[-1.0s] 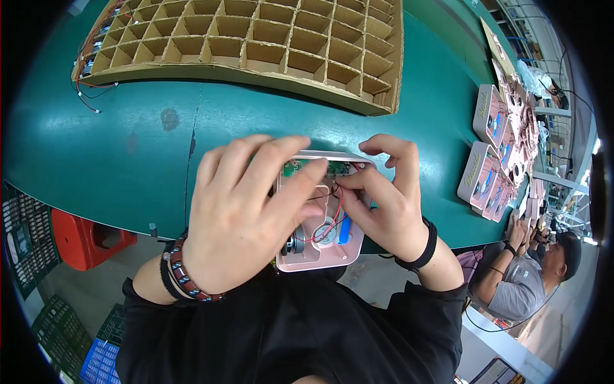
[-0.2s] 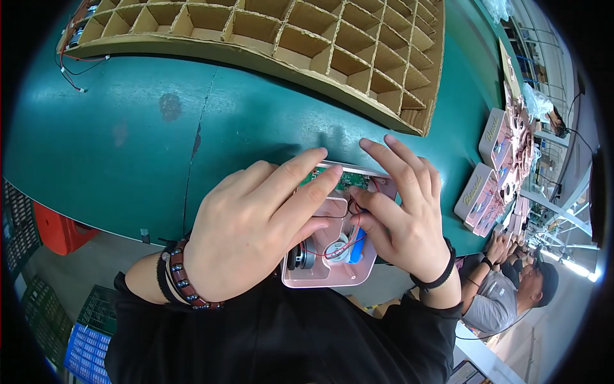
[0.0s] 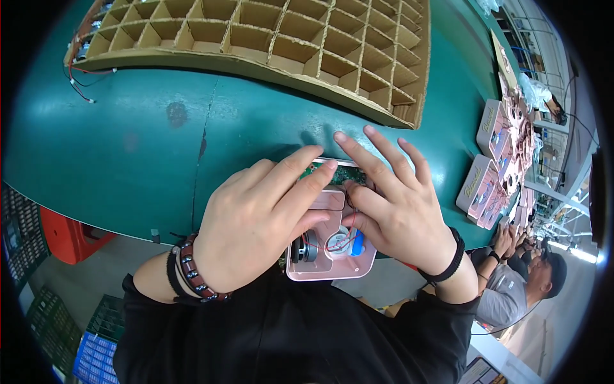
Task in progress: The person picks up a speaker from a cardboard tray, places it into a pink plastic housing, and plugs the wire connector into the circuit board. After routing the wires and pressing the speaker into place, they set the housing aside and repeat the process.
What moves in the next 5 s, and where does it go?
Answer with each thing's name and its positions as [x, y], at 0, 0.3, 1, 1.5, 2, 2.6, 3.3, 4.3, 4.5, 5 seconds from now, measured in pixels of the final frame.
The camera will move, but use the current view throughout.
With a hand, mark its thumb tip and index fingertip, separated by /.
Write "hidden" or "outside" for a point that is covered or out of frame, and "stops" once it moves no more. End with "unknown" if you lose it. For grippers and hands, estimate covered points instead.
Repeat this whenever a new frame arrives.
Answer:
pink plastic housing: [331, 221] [355, 225] [471, 103] [481, 110] stops
round black speaker with wires: hidden hidden hidden hidden hidden hidden [417, 176] [337, 210] [372, 183] [392, 169]
left hand: [313, 221]/[324, 167] [319, 217]/[334, 162] [345, 232]/[365, 199] outside outside unknown
right hand: [350, 215]/[356, 191] [321, 267]/[311, 245] [461, 125]/[459, 96] [380, 194]/[384, 164] [345, 168]/[345, 152] [328, 150]/[333, 130] [365, 177]/[434, 117] [329, 221]/[338, 172] [335, 201]/[367, 156] [370, 169]/[419, 159]

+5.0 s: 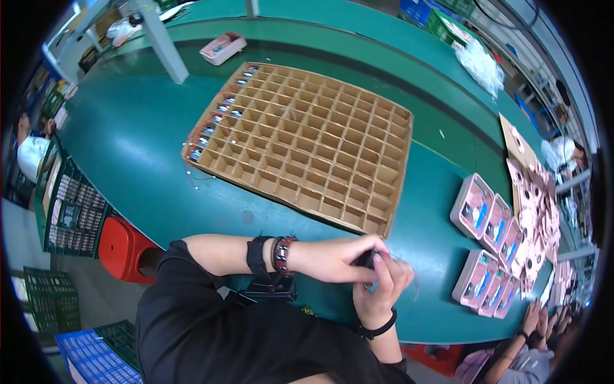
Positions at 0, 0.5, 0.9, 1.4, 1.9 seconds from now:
round black speaker with wires: [366, 263] [364, 247] [358, 243] [373, 263] [378, 259]
pink plastic housing: [223, 48] [223, 48] [223, 48] [223, 48] [271, 48]
left hand: [371, 279]/[386, 255] [370, 261]/[374, 238] [368, 249]/[367, 239] [293, 110]/[293, 103] [247, 60]/[254, 60]
right hand: [357, 265]/[377, 254] [357, 261]/[378, 238] [346, 263]/[366, 246] [352, 274]/[384, 261] [360, 273]/[391, 254]

